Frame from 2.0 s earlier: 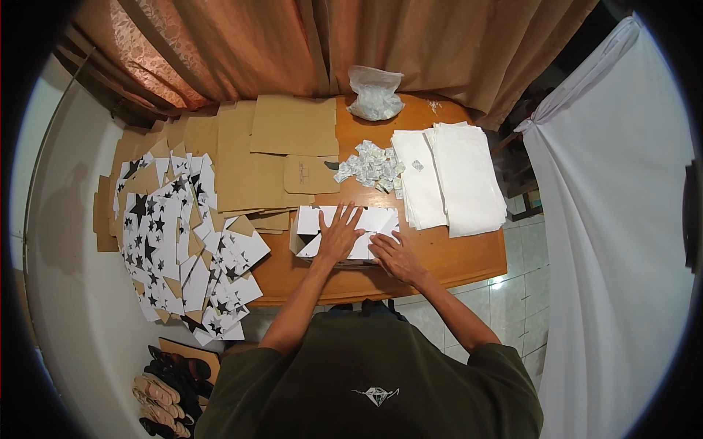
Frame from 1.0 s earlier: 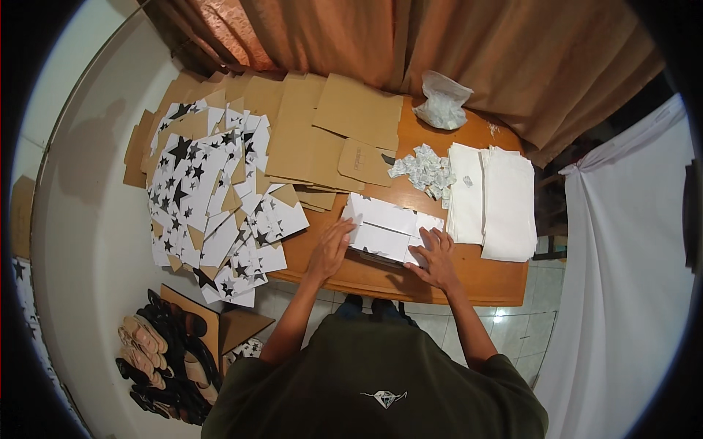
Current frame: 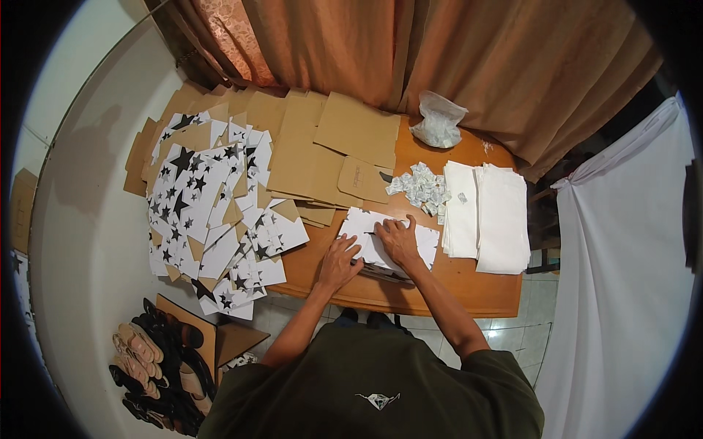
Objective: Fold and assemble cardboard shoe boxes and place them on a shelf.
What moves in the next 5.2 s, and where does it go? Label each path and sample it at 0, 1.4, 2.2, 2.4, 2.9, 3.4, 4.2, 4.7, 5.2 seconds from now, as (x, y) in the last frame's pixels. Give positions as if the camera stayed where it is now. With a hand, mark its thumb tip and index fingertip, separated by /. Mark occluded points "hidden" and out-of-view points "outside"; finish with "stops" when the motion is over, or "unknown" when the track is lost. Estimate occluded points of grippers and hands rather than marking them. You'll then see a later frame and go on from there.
white shoe box with black stars: (387, 243) (414, 194) (397, 248) (395, 248) (398, 242) (400, 241) (401, 234) (404, 243) (401, 235)
left hand: (360, 260)/(359, 248) (365, 230)/(338, 200) (360, 267)/(347, 245) (361, 269)/(343, 240) (342, 240)/(347, 240) (361, 237)/(359, 232) (364, 239)/(352, 227) (352, 242)/(349, 225) (358, 199)/(352, 208)
right hand: (382, 233)/(379, 225) (454, 241)/(465, 227) (431, 261)/(442, 250) (432, 259)/(443, 251) (421, 251)/(437, 250) (415, 264)/(441, 256) (434, 252)/(446, 250) (443, 263)/(451, 239) (442, 225)/(445, 214)

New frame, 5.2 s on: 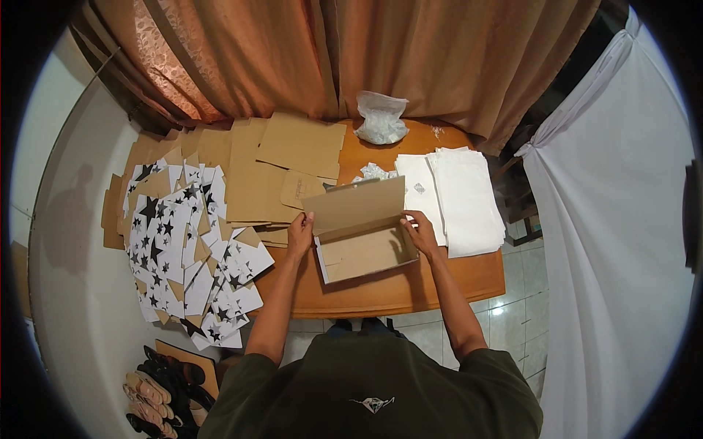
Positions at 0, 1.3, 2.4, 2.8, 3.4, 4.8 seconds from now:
left hand: (313, 213)/(311, 223) (322, 253)/(317, 242) (348, 267)/(346, 269) (348, 271)/(346, 267) (333, 281)/(338, 268) (340, 180)/(340, 166)
right hand: (403, 221)/(405, 209) (407, 250)/(408, 233) (384, 267)/(386, 265) (383, 271)/(386, 266) (389, 279)/(389, 263) (383, 192)/(386, 176)

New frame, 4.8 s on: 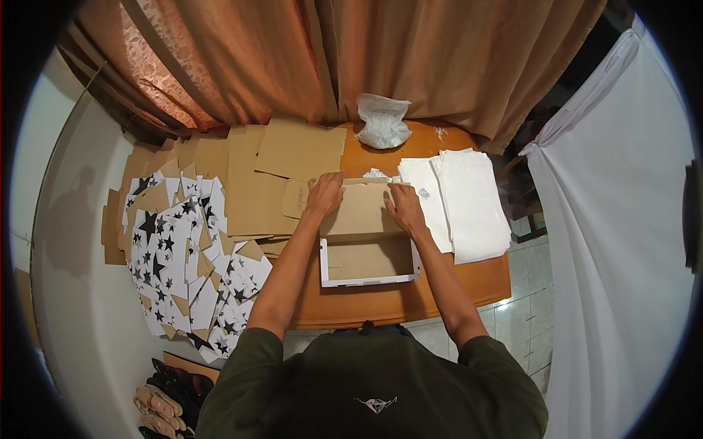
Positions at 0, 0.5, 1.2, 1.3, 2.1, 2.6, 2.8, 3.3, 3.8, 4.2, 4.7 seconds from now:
left hand: (343, 189)/(342, 175) (358, 192)/(357, 183) (358, 267)/(354, 258) (359, 274)/(359, 257) (359, 282)/(362, 270) (357, 282)/(360, 271) (357, 284)/(361, 273) (355, 283)/(362, 273) (342, 288)/(355, 276) (357, 287)/(361, 276) (363, 284)/(364, 277)
right hand: (387, 200)/(390, 185) (382, 188)/(383, 182) (385, 268)/(387, 260) (385, 275)/(386, 265) (385, 285)/(384, 275) (386, 287)/(382, 277) (384, 291)/(382, 279) (383, 285)/(383, 275) (390, 290)/(386, 278) (375, 285)/(379, 277) (380, 287)/(377, 278)

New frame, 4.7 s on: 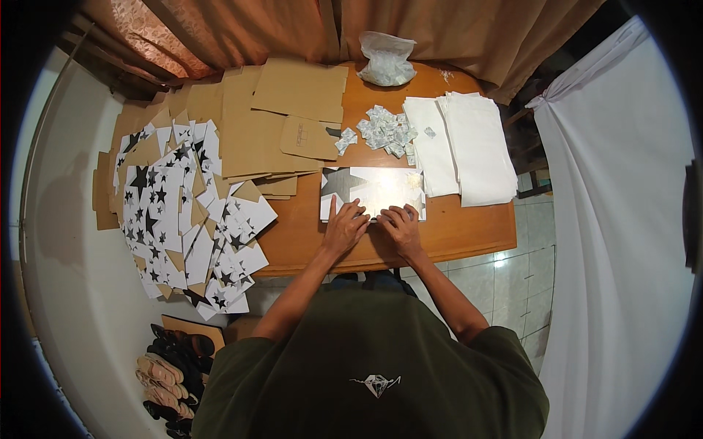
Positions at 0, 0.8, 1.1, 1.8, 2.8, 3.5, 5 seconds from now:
left hand: (366, 224)/(367, 216) (352, 225)/(358, 212) (347, 225)/(356, 213) (362, 226)/(362, 216) (370, 225)/(369, 216) (371, 226)/(372, 212) (368, 242)/(341, 214)
right hand: (384, 227)/(381, 216) (377, 227)/(379, 218) (378, 225)/(380, 218) (384, 229)/(380, 219) (380, 224)/(381, 212) (387, 226)/(384, 212) (402, 240)/(413, 200)

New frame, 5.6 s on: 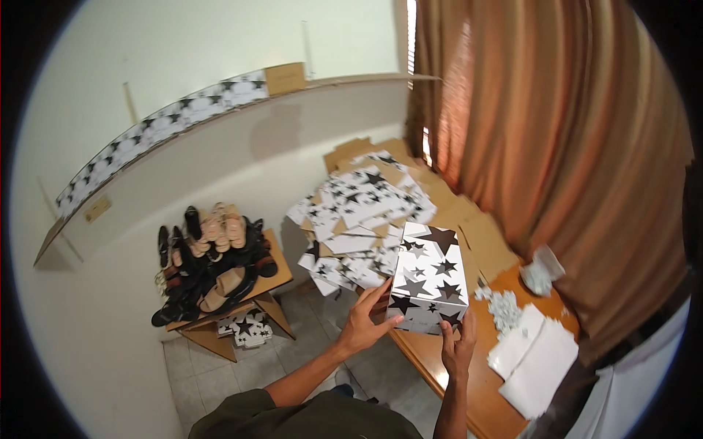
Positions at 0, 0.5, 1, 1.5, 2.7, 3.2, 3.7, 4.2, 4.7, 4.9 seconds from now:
white shoe box with black stars: (428, 277) (217, 235) (85, 254) (52, 242) (63, 226) (69, 230) stops
left hand: (400, 318)/(391, 279) (217, 294)/(190, 263) (96, 299)/(76, 284) (56, 272)/(42, 268) (59, 238)/(56, 232) (67, 239)/(63, 233) (71, 240)/(68, 235) (65, 264)/(64, 255) (113, 292)/(124, 285) (134, 288)/(147, 279)
right hand: (443, 320)/(460, 301) (260, 270)/(271, 237) (111, 267)/(109, 231) (66, 246)/(64, 217) (66, 226)/(68, 208) (72, 227)/(72, 213) (74, 239)/(76, 227) (74, 249)/(73, 235) (126, 278)/(132, 261) (156, 290)/(166, 272)

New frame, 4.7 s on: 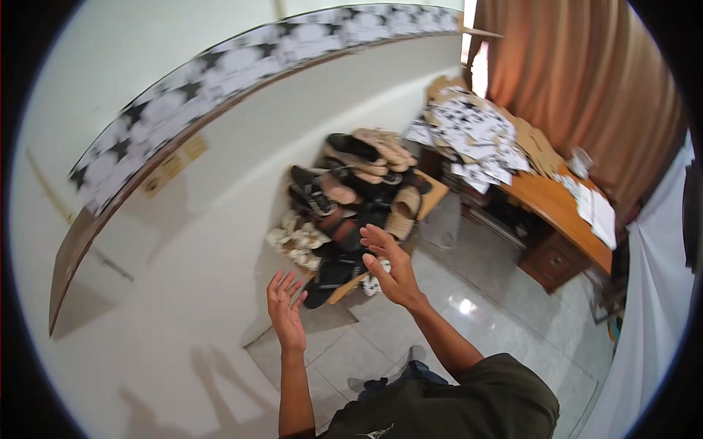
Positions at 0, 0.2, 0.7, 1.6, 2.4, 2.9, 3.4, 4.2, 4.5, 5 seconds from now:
flat star-patterned box blank: (467, 119) (467, 119) (467, 119) (467, 119) (467, 119) (459, 127) (472, 116) (545, 130) (563, 156) (575, 172)
left hand: (281, 293)/(283, 271) (377, 268)/(373, 250) (500, 210)/(493, 201) (491, 142)/(485, 141) (464, 139)/(457, 141) (444, 155)/(429, 151) (483, 141)/(462, 127) (539, 134)/(535, 133) (553, 154)/(552, 159) (557, 168)/(554, 173)
right hand: (367, 257)/(371, 226) (454, 257)/(460, 232) (541, 227)/(544, 215) (520, 153)/(520, 148) (492, 136)/(491, 133) (481, 138)/(484, 130) (492, 124)/(491, 123) (571, 147)/(569, 146) (567, 178)/(566, 176) (582, 193)/(580, 192)

